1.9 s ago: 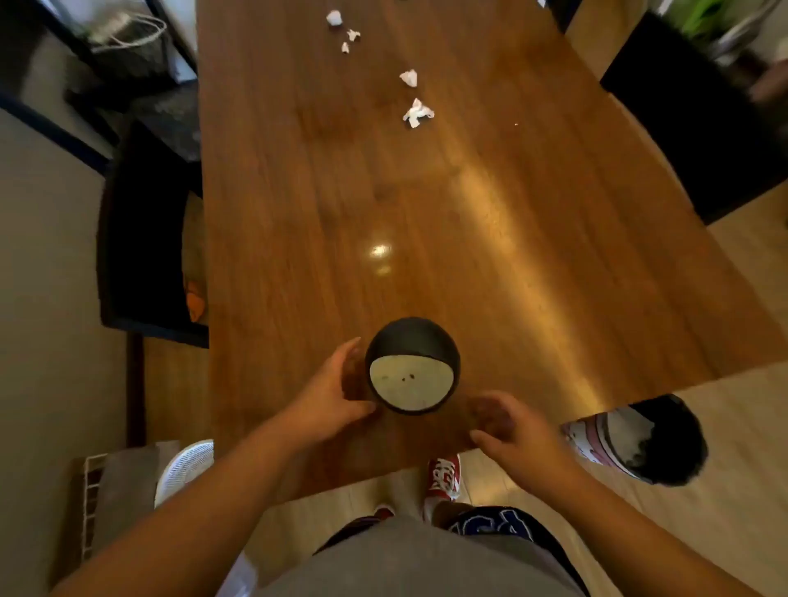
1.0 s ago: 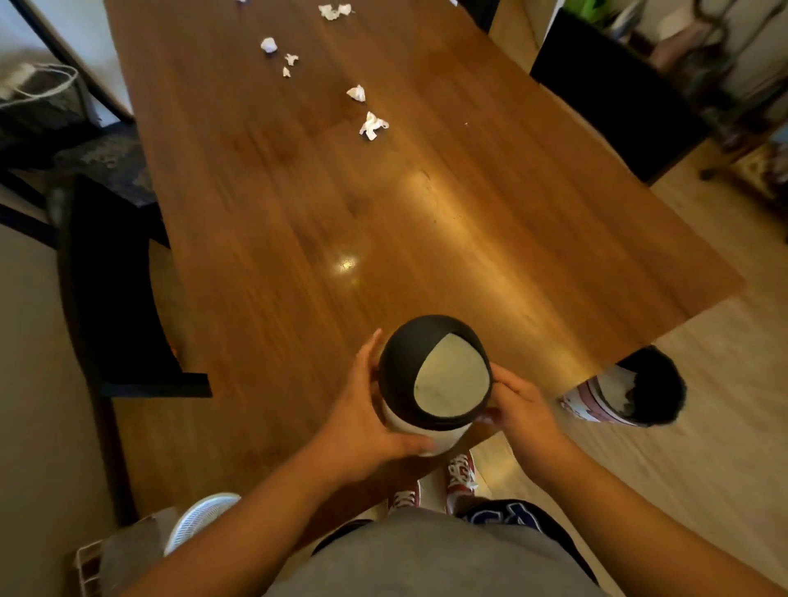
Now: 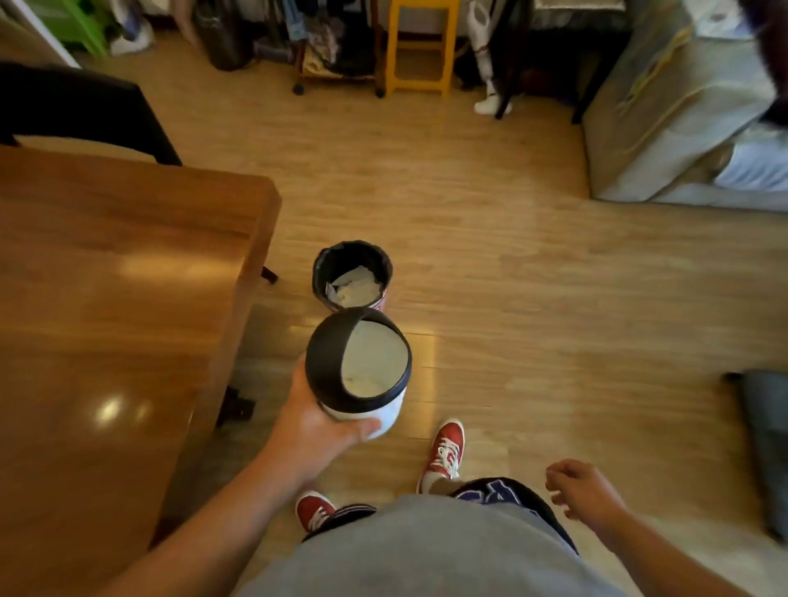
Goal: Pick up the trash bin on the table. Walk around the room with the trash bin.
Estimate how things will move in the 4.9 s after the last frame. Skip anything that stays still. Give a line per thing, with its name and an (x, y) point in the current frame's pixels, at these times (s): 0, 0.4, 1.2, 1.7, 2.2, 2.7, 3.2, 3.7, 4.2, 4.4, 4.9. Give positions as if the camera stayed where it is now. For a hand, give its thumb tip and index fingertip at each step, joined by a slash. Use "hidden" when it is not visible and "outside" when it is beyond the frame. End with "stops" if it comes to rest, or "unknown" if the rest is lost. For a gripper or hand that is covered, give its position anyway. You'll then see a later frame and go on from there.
small white trash bin with black domed lid: (358, 370) (389, 310) (451, 113) (450, 39) (339, 30) outside outside (131, 16) outside outside outside
left hand: (381, 431)/(338, 342) (422, 356)/(381, 283) (471, 122)/(435, 93) (478, 34)/(434, 23) (369, 26)/(322, 5) outside outside outside/(112, 15) outside outside outside
right hand: (551, 480)/(545, 486) (556, 367)/(554, 375) (580, 221)/(580, 229) (564, 117)/(565, 125) (425, 38)/(428, 48) outside outside outside outside outside outside

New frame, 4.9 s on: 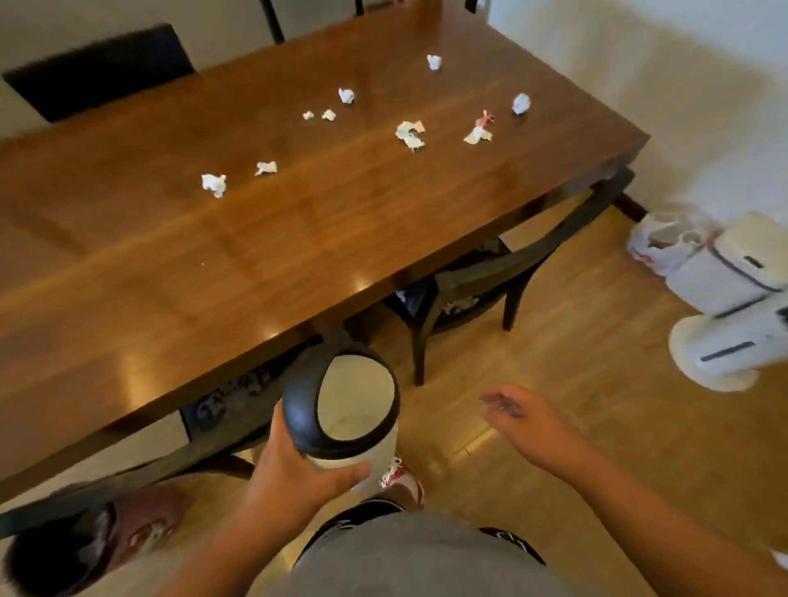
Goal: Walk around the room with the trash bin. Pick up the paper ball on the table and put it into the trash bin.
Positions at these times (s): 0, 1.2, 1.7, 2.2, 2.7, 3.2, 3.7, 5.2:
small white trash bin with black domed lid: (343, 412) (201, 230) (185, 247) (157, 268) (155, 259) (153, 257) (159, 262) (341, 191)
crumpled white paper wad: (214, 185) (214, 185) (214, 185) (214, 185) (214, 185) (206, 185) (235, 214) hidden
small crumpled white paper piece: (266, 167) (262, 163) (256, 206) (119, 115) hidden hidden hidden hidden
left hand: (370, 477)/(312, 386) (241, 233)/(173, 238) (229, 251)/(155, 253) (203, 277)/(118, 273) (198, 267)/(120, 267) (191, 264)/(121, 268) (196, 265)/(132, 274) (375, 198)/(313, 199)
right hand: (482, 410)/(474, 401) (256, 166)/(271, 160) (258, 210)/(259, 212) (115, 138)/(104, 131) (210, 202)/(206, 200) (214, 193)/(202, 184) (231, 219)/(227, 213) (423, 177)/(420, 174)

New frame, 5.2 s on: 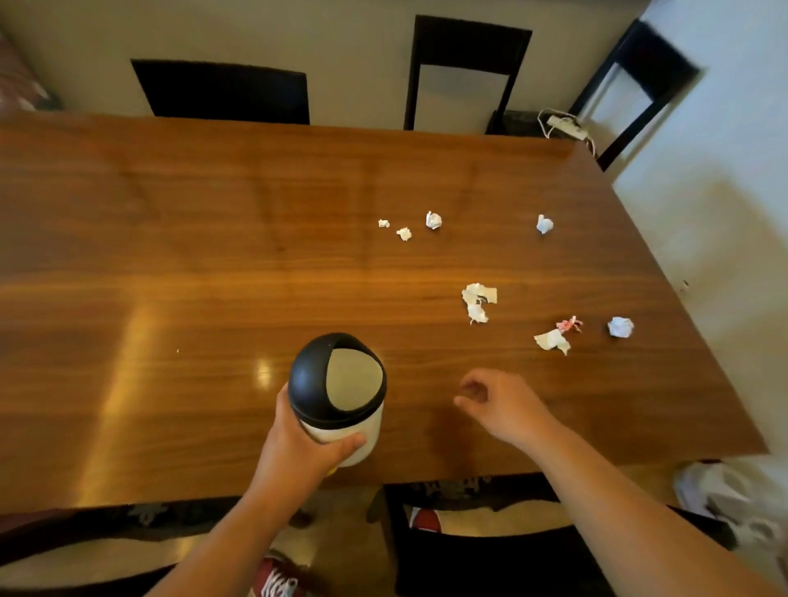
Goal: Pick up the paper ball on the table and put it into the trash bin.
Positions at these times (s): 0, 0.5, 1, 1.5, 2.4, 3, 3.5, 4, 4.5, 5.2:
small white trash bin with black domed lid: (339, 394) (385, 326) (350, 282) (331, 275) (314, 260) (365, 334) (441, 406) (449, 427) (453, 392) (474, 369)
small white paper scrap: (404, 233) (404, 233) (401, 235) (414, 190) hidden hidden hidden hidden hidden hidden
tiny white paper scrap: (383, 223) (383, 223) (383, 223) (383, 223) (382, 224) (429, 349) (644, 289) hidden hidden hidden
large torn white tissue: (478, 302) (478, 302) (478, 302) (478, 302) (478, 302) (478, 302) (478, 302) (478, 302) (478, 302) (487, 333)
left hand: (366, 447)/(309, 372) (419, 363)/(354, 312) (381, 311)/(320, 274) (363, 308)/(302, 269) (347, 289)/(285, 254) (405, 372)/(336, 325) (483, 460)/(400, 383) (486, 491)/(408, 401) (497, 438)/(413, 376) (514, 411)/(440, 354)
right hand: (454, 399)/(454, 386) (440, 300)/(441, 293) (401, 242)/(401, 227) (414, 189)/(411, 185) (384, 231)/(378, 217) (424, 351)/(419, 348) (630, 299)/(638, 281) (538, 409)/(537, 393) (496, 323)/(499, 300) (489, 325)/(487, 324)

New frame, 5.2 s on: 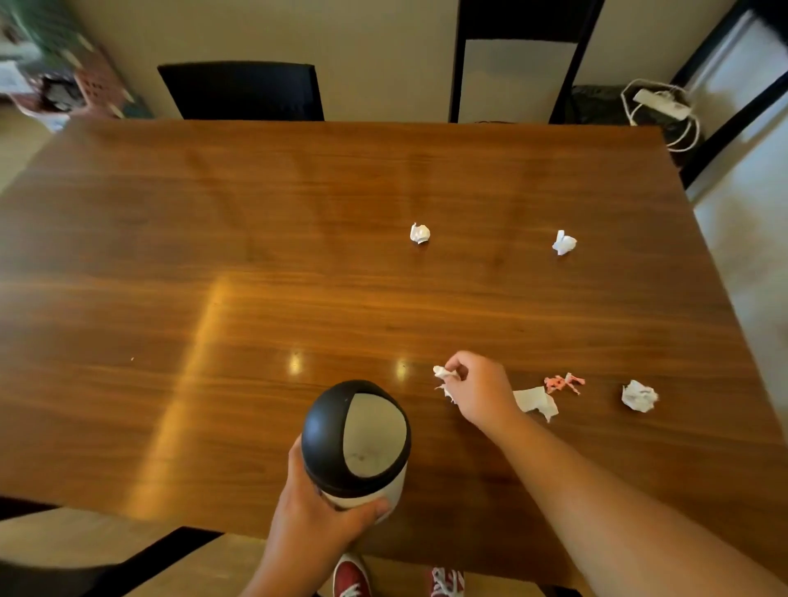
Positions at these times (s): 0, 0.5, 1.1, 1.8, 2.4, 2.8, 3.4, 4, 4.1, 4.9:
small white trash bin with black domed lid: (357, 448) (388, 428) (413, 407) (387, 455) (416, 485) (502, 508) (539, 509) (506, 477) (504, 476) (571, 456)
large torn white tissue: (446, 380) (537, 302) hidden hidden hidden hidden hidden hidden hidden hidden
flat white tissue scrap: (536, 401) (536, 401) (527, 411) (516, 422) (711, 477) hidden hidden hidden hidden hidden
red and white paper scrap: (564, 384) (564, 384) (564, 384) (564, 384) (564, 384) (564, 384) (564, 384) (541, 411) (550, 422) (569, 438)
left hand: (392, 515)/(319, 423) (422, 488)/(353, 399) (448, 469)/(379, 383) (405, 542)/(362, 419) (430, 570)/(389, 435) (527, 591)/(471, 452) (600, 596)/(495, 475) (547, 546)/(469, 441) (543, 543)/(466, 439) (618, 532)/(532, 419)
right hand: (446, 373)/(444, 372) (540, 283)/(544, 272) (482, 403)/(478, 392) (526, 423)/(524, 424) (734, 481)/(753, 467) (553, 513)/(540, 483) (570, 411)/(578, 376) (556, 414)/(552, 417) (563, 430)/(560, 433) (663, 459)/(639, 423)

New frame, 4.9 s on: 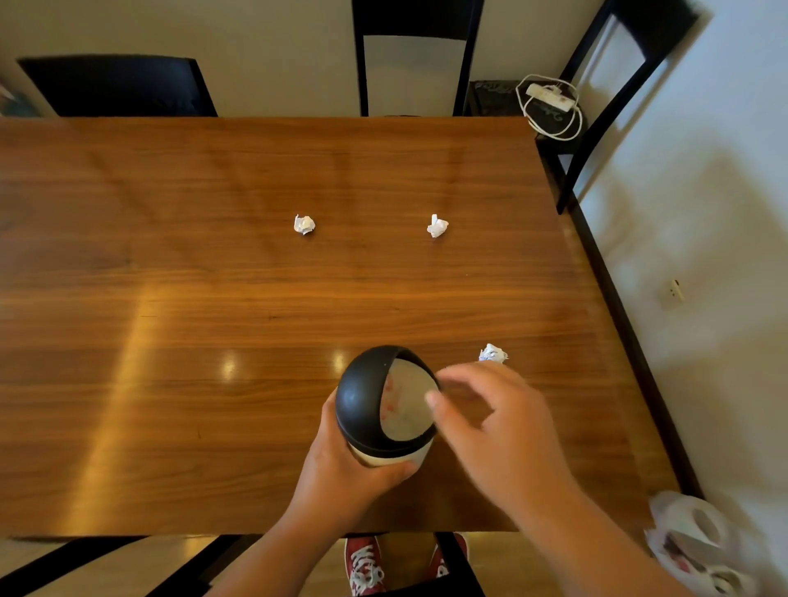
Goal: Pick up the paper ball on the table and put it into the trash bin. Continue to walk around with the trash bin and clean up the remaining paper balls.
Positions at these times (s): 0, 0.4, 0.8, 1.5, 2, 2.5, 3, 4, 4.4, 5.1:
small white trash bin with black domed lid: (388, 410) (391, 427) (387, 465) outside outside outside outside (673, 283) (652, 174) (595, 94)
red and white paper scrap: (389, 394) (394, 419) (392, 457) outside outside outside outside (673, 283) (652, 175) (592, 94)
large bluish-white paper ball: (492, 354) (487, 357) (550, 400) hidden hidden hidden hidden hidden hidden hidden
left hand: (420, 467)/(359, 381) (424, 489)/(358, 400) (415, 538)/(360, 430) outside/(570, 588) outside outside outside (716, 310)/(640, 275) (682, 197)/(629, 165) (626, 106)/(576, 91)
right hand: (427, 397)/(425, 371) (480, 369)/(486, 334) (530, 404)/(543, 378) outside outside outside outside (775, 300)/(781, 309) (755, 245)/(762, 251) (621, 123)/(619, 123)

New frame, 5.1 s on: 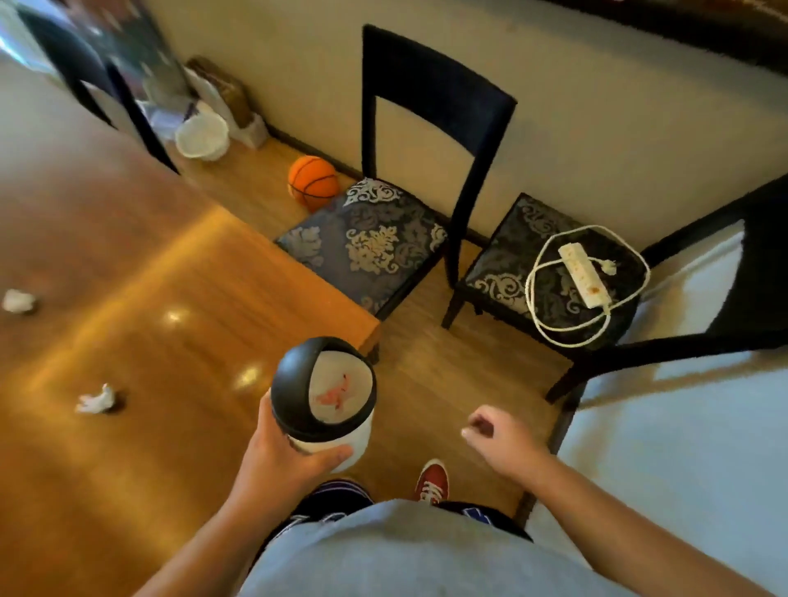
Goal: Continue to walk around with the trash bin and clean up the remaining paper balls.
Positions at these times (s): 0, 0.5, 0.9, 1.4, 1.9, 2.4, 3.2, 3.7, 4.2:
small white trash bin with black domed lid: (324, 400) (104, 462) (14, 499) outside (23, 435) (10, 395) outside (42, 412) (91, 396)
round white paper ball: (18, 300) (18, 300) (18, 300) (18, 300) (18, 300) (18, 300) (37, 313) (112, 319) hidden
red and white paper scrap: (334, 394) (115, 445) (18, 485) outside (22, 427) (9, 388) outside (42, 408) hidden
white paper ball with pointed tip: (97, 399) (97, 399) (97, 399) (25, 341) outside outside outside (51, 399) hidden
left hand: (350, 454)/(292, 378) (166, 475)/(58, 466) (73, 497)/outside (46, 514)/outside (80, 432)/outside (61, 389)/outside (19, 405)/outside (95, 403)/(10, 425) (142, 393)/(56, 410)
right hand: (458, 431)/(460, 428) (228, 375)/(233, 364) (114, 401)/(106, 384) (130, 399)/(112, 399) outside outside (33, 311)/(34, 315) (101, 329)/(92, 317) (50, 380)/(14, 348)

